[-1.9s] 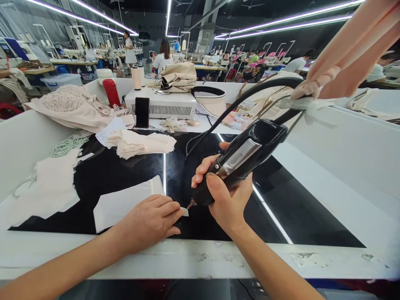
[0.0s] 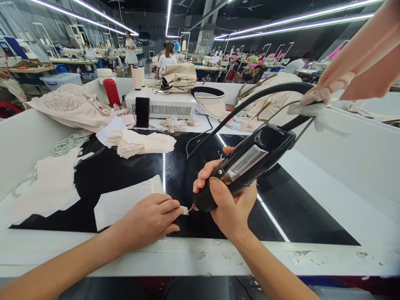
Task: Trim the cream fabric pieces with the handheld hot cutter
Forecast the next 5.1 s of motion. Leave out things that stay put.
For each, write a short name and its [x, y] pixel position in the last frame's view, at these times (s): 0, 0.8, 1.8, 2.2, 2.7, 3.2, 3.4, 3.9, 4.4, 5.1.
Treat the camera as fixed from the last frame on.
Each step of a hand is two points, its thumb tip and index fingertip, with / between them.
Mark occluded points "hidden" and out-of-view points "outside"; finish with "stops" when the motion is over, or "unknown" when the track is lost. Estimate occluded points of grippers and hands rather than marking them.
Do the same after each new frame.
black handheld hot cutter: [246, 165] [245, 165] [244, 162] [229, 156] [226, 157] [235, 159] [237, 159] [230, 162] [233, 162] [239, 147]
cream fabric piece: [129, 202] [131, 201] [133, 199] [134, 201] [136, 203] [134, 202] [133, 201] [133, 200] [132, 199] [152, 202]
left hand: [181, 228]/[183, 212] [180, 224]/[181, 219] [175, 221]/[176, 215] [177, 225]/[179, 218] [180, 228]/[181, 220] [176, 226]/[179, 219] [175, 224]/[177, 218] [176, 223]/[177, 217] [174, 221]/[174, 215] [142, 203]/[155, 205]
right hand: [209, 174]/[221, 155] [209, 178]/[225, 153] [206, 172]/[223, 149] [194, 167]/[206, 152] [192, 168]/[207, 151] [198, 169]/[213, 153] [199, 166]/[215, 153] [193, 174]/[207, 156] [199, 173]/[215, 152] [207, 155]/[222, 147]

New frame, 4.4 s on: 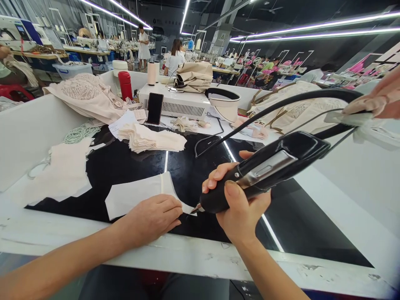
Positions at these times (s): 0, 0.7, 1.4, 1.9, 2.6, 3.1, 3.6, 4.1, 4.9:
black handheld hot cutter: [264, 170] [265, 154] [244, 147] [235, 147] [238, 147] [237, 147] [237, 148] stops
cream fabric piece: [141, 194] [160, 199] [161, 216] [160, 217] stops
left hand: [182, 220]/[182, 214] [151, 199]/[163, 202] [181, 207]/[187, 191] [177, 207]/[181, 190] stops
right hand: [223, 176]/[240, 157] [228, 158]/[244, 153] [213, 152]/[224, 151] [205, 152]/[218, 151] [207, 150]/[220, 150] [205, 151]/[220, 150] [204, 154]/[217, 152] stops

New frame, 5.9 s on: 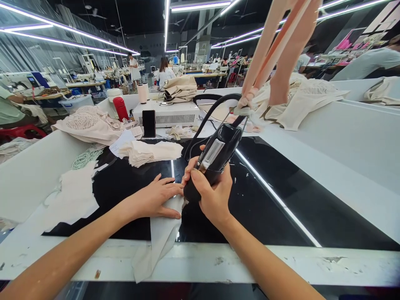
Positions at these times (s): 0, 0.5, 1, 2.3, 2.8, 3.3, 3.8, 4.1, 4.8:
black handheld hot cutter: [216, 158] [212, 164] [227, 161] [244, 159] [259, 152] [258, 154] [257, 154] [256, 156] [215, 135]
cream fabric piece: [163, 230] [166, 228] [169, 211] [181, 201] [181, 205] [175, 216] [171, 220] [172, 222] [172, 227]
left hand: [177, 218]/[186, 199] [179, 219]/[191, 194] [168, 223]/[176, 216] [162, 215]/[180, 207] [177, 218]/[186, 211] [186, 189]/[191, 188] [184, 194]/[189, 192] [184, 195]/[188, 195] [183, 197]/[186, 197]
right hand: [188, 168]/[198, 161] [189, 168]/[195, 162] [198, 178]/[218, 156] [229, 179]/[239, 155] [234, 160]/[245, 152] [227, 164]/[239, 156] [227, 165]/[239, 145] [227, 167]/[238, 147] [194, 144]/[204, 139]

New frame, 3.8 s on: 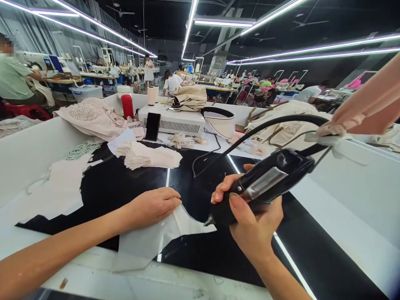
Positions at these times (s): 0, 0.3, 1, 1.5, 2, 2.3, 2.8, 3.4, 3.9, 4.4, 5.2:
black handheld hot cutter: [264, 185] [267, 190] [234, 159] [229, 161] [220, 164] [229, 165] [226, 167] [243, 169] [229, 170] [236, 174] [263, 188]
cream fabric piece: [156, 233] [157, 235] [156, 241] [154, 241] [152, 238] [152, 239] [151, 239] [153, 243] [151, 245] [151, 247] [165, 231]
left hand: [175, 207]/[181, 205] [176, 208]/[179, 209] [174, 210]/[177, 210] [171, 211]/[176, 211] [172, 210]/[173, 214] [169, 211]/[176, 212] [169, 211]/[176, 212] [179, 219]/[181, 218] [170, 219]/[179, 219] [170, 220]/[177, 221] [188, 232]/[189, 231]
right hand: [228, 191]/[244, 171] [227, 192]/[243, 172] [196, 159]/[208, 155] [192, 161]/[205, 154] [189, 162]/[204, 159] [194, 165]/[210, 157] [193, 166]/[207, 160] [207, 169]/[222, 161] [194, 172]/[210, 165] [200, 177]/[216, 167] [225, 188]/[242, 179]

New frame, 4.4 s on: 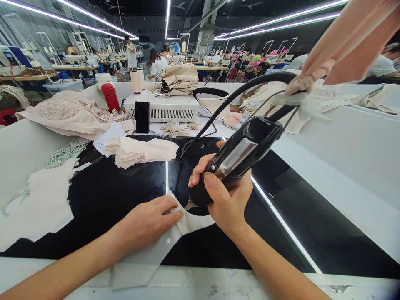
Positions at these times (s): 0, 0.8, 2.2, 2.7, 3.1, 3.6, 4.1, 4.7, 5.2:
cream fabric piece: [155, 248] [169, 230] [169, 230] [171, 232] [170, 205] [147, 143] [142, 148] [146, 151] [143, 150]
left hand: [172, 217]/[180, 216] [193, 227]/[194, 225] [186, 226]/[194, 223] [181, 212]/[182, 213] [175, 172]/[175, 174] [125, 130]/[130, 127] [128, 137]/[128, 132] [139, 149]/[141, 143] [139, 145]/[138, 134]
right hand: [199, 171]/[218, 156] [231, 181]/[249, 167] [203, 174]/[222, 168] [219, 180]/[254, 149] unknown

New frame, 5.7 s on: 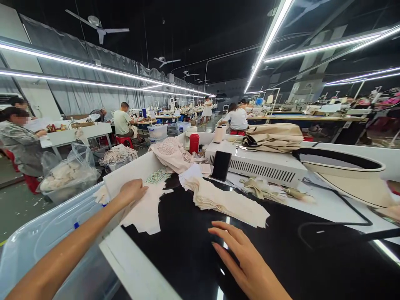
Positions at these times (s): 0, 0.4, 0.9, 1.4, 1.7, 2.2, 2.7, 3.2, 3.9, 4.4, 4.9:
cream fabric piece: [145, 208] [144, 208] [143, 205] [180, 226] [201, 250] [211, 258] [210, 259] [247, 276] [241, 292] [218, 274] [228, 269]
left hand: [148, 188]/[143, 187] [142, 189]/[141, 192] [146, 181]/[142, 180] [184, 206]/[184, 195] [219, 231]/[215, 219] [235, 235]/[218, 235] [233, 230]/[217, 234] [257, 287]/[253, 282] outside [201, 239]/[200, 244] outside
right hand: [214, 244]/[206, 231] [215, 251]/[204, 248] [218, 258]/[206, 260] [213, 233]/[208, 214] [212, 263]/[199, 251] [215, 268]/[215, 266] [221, 281]/[235, 293] [267, 268]/[243, 255] [297, 293]/[260, 277] [295, 299]/[259, 279] unknown

